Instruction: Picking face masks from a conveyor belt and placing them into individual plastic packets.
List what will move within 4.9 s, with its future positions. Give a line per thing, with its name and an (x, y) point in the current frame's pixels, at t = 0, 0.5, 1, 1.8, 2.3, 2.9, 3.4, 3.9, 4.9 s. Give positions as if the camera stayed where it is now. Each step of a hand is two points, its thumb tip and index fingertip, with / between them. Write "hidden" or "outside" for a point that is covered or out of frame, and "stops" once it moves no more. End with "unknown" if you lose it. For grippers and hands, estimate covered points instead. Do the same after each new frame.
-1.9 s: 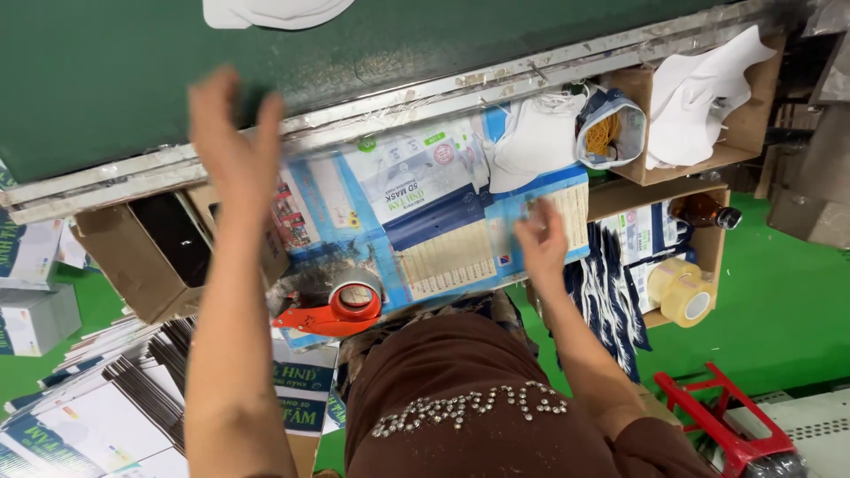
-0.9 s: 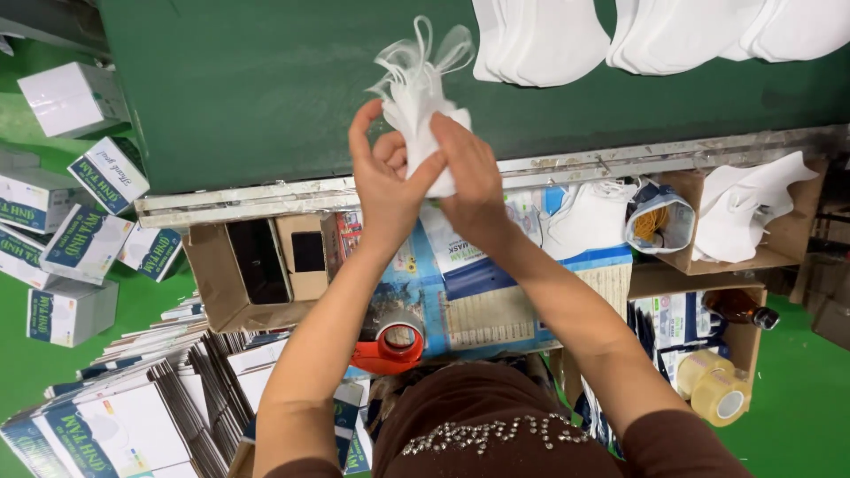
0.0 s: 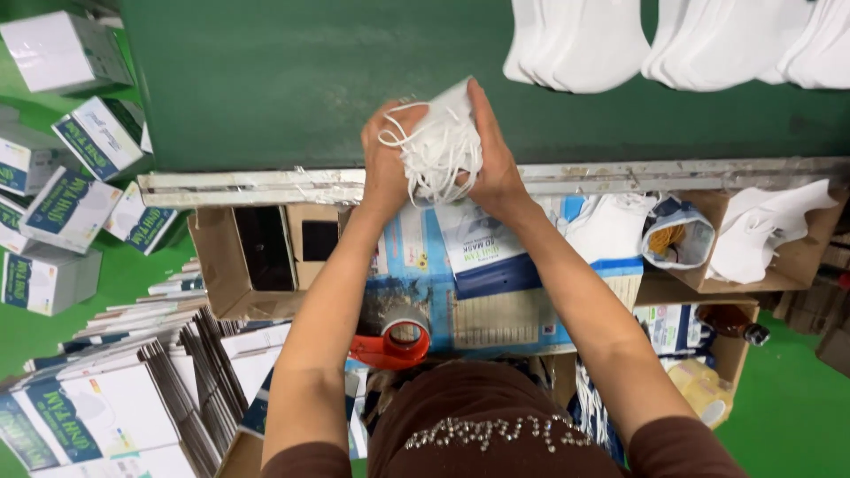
stack of white face masks: (438, 146) (409, 132) (424, 152) (485, 138) (486, 202) (512, 338) (611, 299) (566, 265) (546, 324)
white and navy plastic mask packet: (487, 246) (487, 246) (487, 246) (487, 246) (487, 246) (487, 246) (502, 240) (546, 231) (543, 331)
left hand: (444, 158)/(421, 109) (408, 164)/(407, 148) (418, 157)/(410, 122) (447, 185)/(459, 143) (475, 212)/(482, 179) (476, 308)/(489, 304) (486, 271)/(490, 258) (504, 248)/(502, 247) (548, 324)/(547, 292)
right hand: (436, 169)/(478, 86) (420, 169)/(442, 113) (417, 143)/(449, 68) (514, 158)/(519, 129) (488, 203)/(491, 175) (516, 344)/(513, 315) (575, 302)/(572, 286) (529, 275)/(524, 260) (537, 324)/(535, 320)

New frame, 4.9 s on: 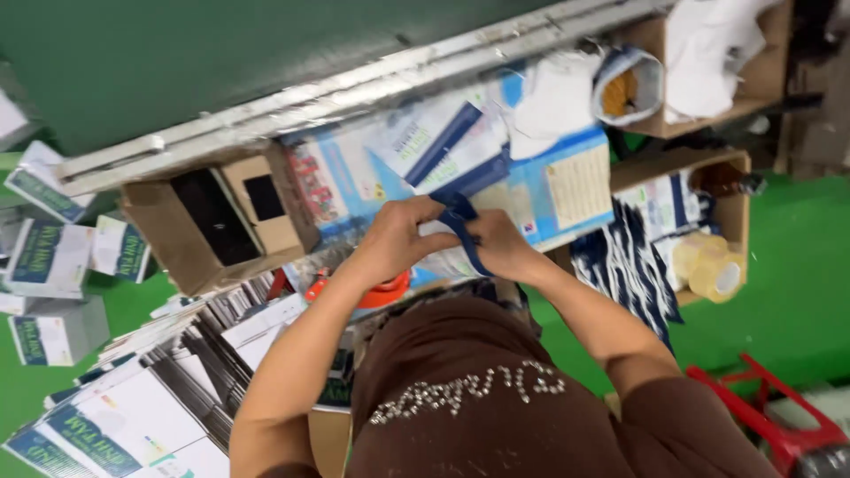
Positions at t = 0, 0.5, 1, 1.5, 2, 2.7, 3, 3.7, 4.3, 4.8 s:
stack of white face masks: outside outside outside (128, 15) (350, 121) (433, 198) (466, 241) (495, 178) (463, 230) (442, 252)
white and navy plastic mask packet: (445, 250) (375, 261) (306, 219) (284, 223) stops
white and navy plastic mask packet: (428, 135) (428, 135) (428, 135) (428, 135) (428, 135) (428, 135) (428, 135) (407, 155) (432, 181) (431, 254)
left hand: (452, 242)/(446, 210) (385, 235)/(381, 223) (199, 124)/(151, 112) (126, 40)/(71, 42) (348, 215)/(316, 171) (417, 215)/(401, 156) (438, 239)/(447, 220) (425, 182)/(421, 174) (453, 222)/(436, 213) (439, 254)/(420, 211)
right hand: (468, 248)/(467, 245) (425, 260)/(429, 255) (371, 194)/(380, 188) (368, 203)/(375, 167) (351, 174)/(353, 159) (438, 203)/(428, 166) (453, 233)/(436, 201) (475, 194)/(472, 182) (455, 230)/(450, 220) (448, 256)/(451, 238)

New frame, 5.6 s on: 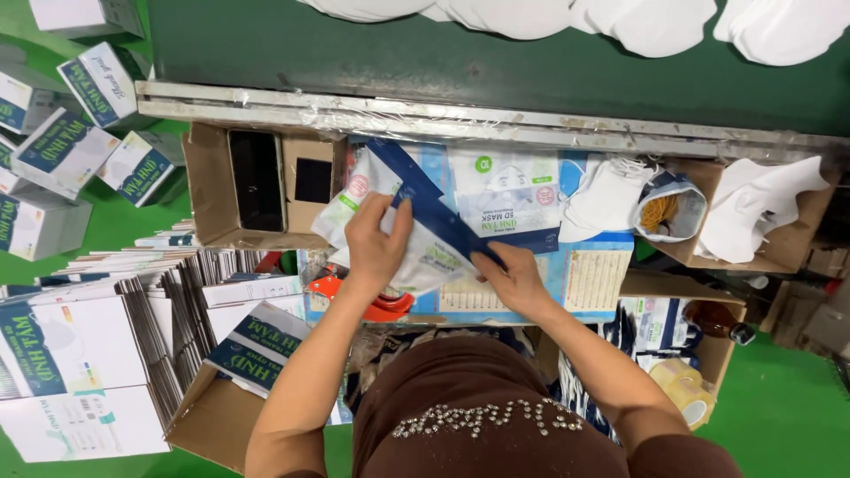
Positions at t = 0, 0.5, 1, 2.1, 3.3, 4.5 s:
stack of white face masks: (369, 7) (369, 7) outside (523, 184) (614, 253) (519, 243)
white and navy plastic mask packet: (425, 242) (404, 194) (392, 188) stops
white and navy plastic mask packet: (507, 199) (507, 199) (507, 199) (507, 199) (517, 181) (507, 253)
left hand: (409, 203)/(402, 203) (381, 151)/(375, 145) outside (507, 213)/(508, 162) (513, 229)/(518, 219) (528, 245)/(531, 209)
right hand: (474, 256)/(473, 259) (419, 211)/(461, 170) (422, 232)/(468, 185) (504, 215)/(531, 179) (574, 258)/(573, 245) (516, 263)/(514, 258)

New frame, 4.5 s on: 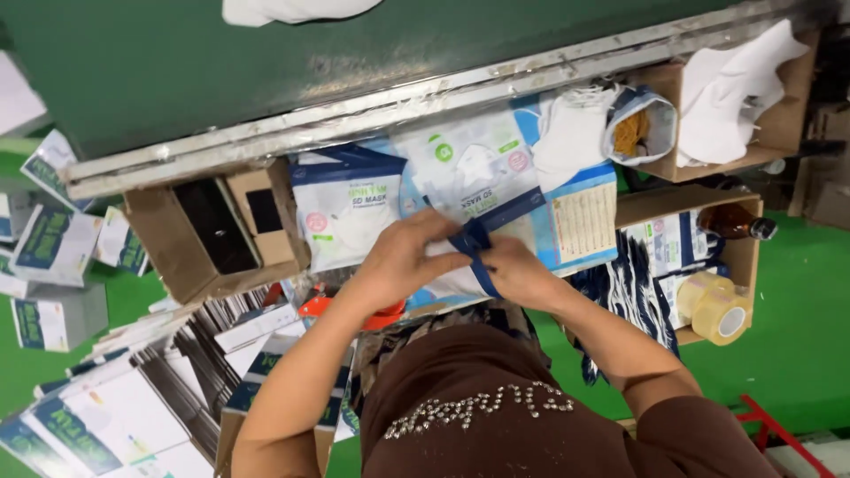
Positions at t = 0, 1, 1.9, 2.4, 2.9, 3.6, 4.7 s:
stack of white face masks: (299, 8) (154, 20) (430, 55) (416, 61) (420, 90) (591, 200) (561, 236)
white and navy plastic mask packet: (454, 268) (335, 227) (369, 214) stops
left hand: (464, 263)/(456, 226) (145, 49)/(27, 40) (356, 97)/outside (407, 88)/(376, 11) (410, 109)/(407, 84) (468, 228)/(473, 209) (485, 222)/(486, 218)
right hand: (473, 270)/(472, 264) (359, 191)/(368, 165) (412, 92)/(412, 54) (428, 96)/(434, 52) (420, 89)/(414, 52) (560, 198)/(554, 186) (542, 244)/(543, 227)

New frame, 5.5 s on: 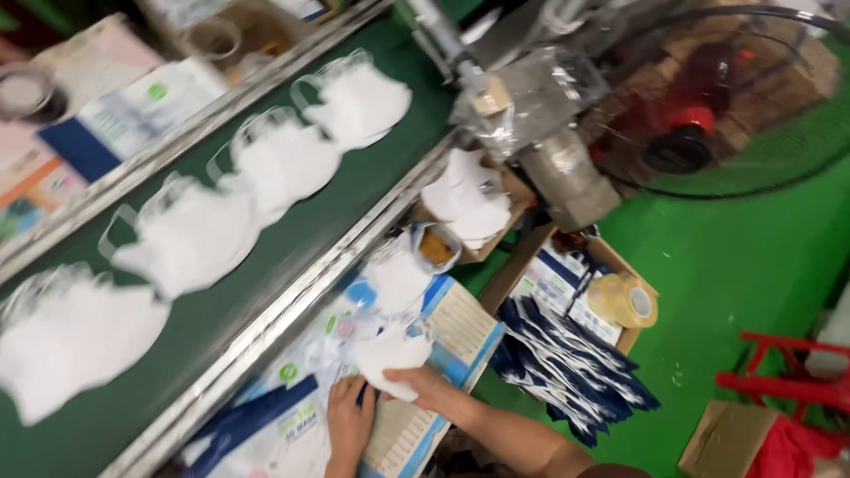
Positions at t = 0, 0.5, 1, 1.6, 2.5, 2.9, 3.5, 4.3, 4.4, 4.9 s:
stack of white face masks: (392, 356) (397, 361) (411, 353) (428, 403) hidden hidden hidden hidden hidden hidden
stack of white face masks: (77, 339) (77, 339) (77, 339) (77, 339) (77, 339) (77, 339) (7, 407) (350, 380) (366, 402) (415, 393)
white and navy plastic mask packet: (332, 348) (339, 343) (339, 357) (362, 395) outside outside outside (246, 469) stops
left hand: (372, 390)/(365, 378) (368, 387)/(365, 378) (360, 378)/(356, 374) (395, 406)/(382, 398) outside/(307, 468) outside (9, 427)/outside (332, 440)/(280, 397) (365, 437)/(330, 391) (406, 416)/(406, 378)
right hand: (387, 373)/(380, 359) (394, 374)/(388, 364) (395, 378)/(393, 367) (407, 413)/(396, 398) (341, 475)/(338, 463) outside/(329, 466) (269, 453)/(270, 406) (381, 400)/(378, 386) (407, 407)/(400, 379) (419, 399)/(404, 369)

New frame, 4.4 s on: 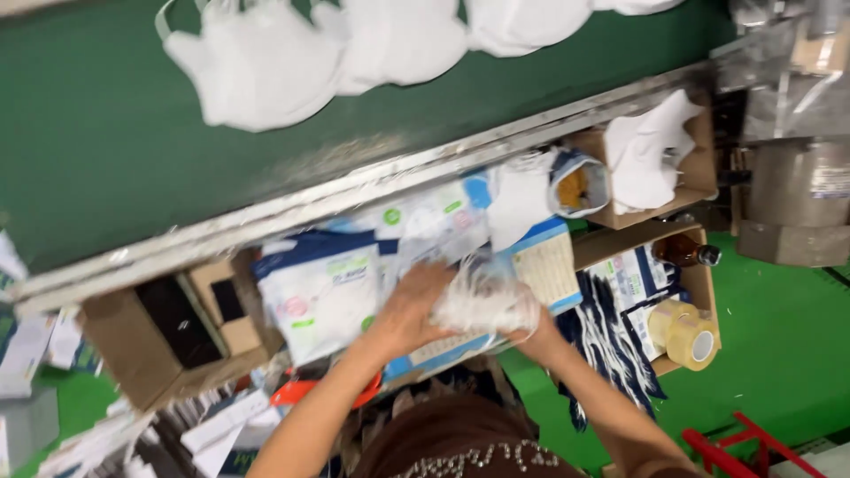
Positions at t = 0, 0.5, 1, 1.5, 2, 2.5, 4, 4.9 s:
stack of white face masks: (485, 303) (507, 321) (502, 332) (524, 271) (520, 262) (517, 299) hidden hidden
white and navy plastic mask packet: (436, 226) (436, 226) (436, 226) (437, 228) (457, 235) (442, 262) (412, 344) (335, 297)
left hand: (456, 327)/(446, 270) (477, 321)/(496, 290) (478, 328)/(495, 309) (458, 278)/(460, 265) (482, 268)/(483, 258) (495, 295)/(487, 280) (401, 322)/(401, 316) (257, 144)/(171, 124)
right hand: (491, 318)/(496, 289) (495, 313)/(498, 280) (493, 327)/(486, 286) (500, 283)/(496, 273) (499, 275)/(493, 262) (499, 300)/(492, 295) (431, 359)/(437, 353) (364, 264)/(373, 267)

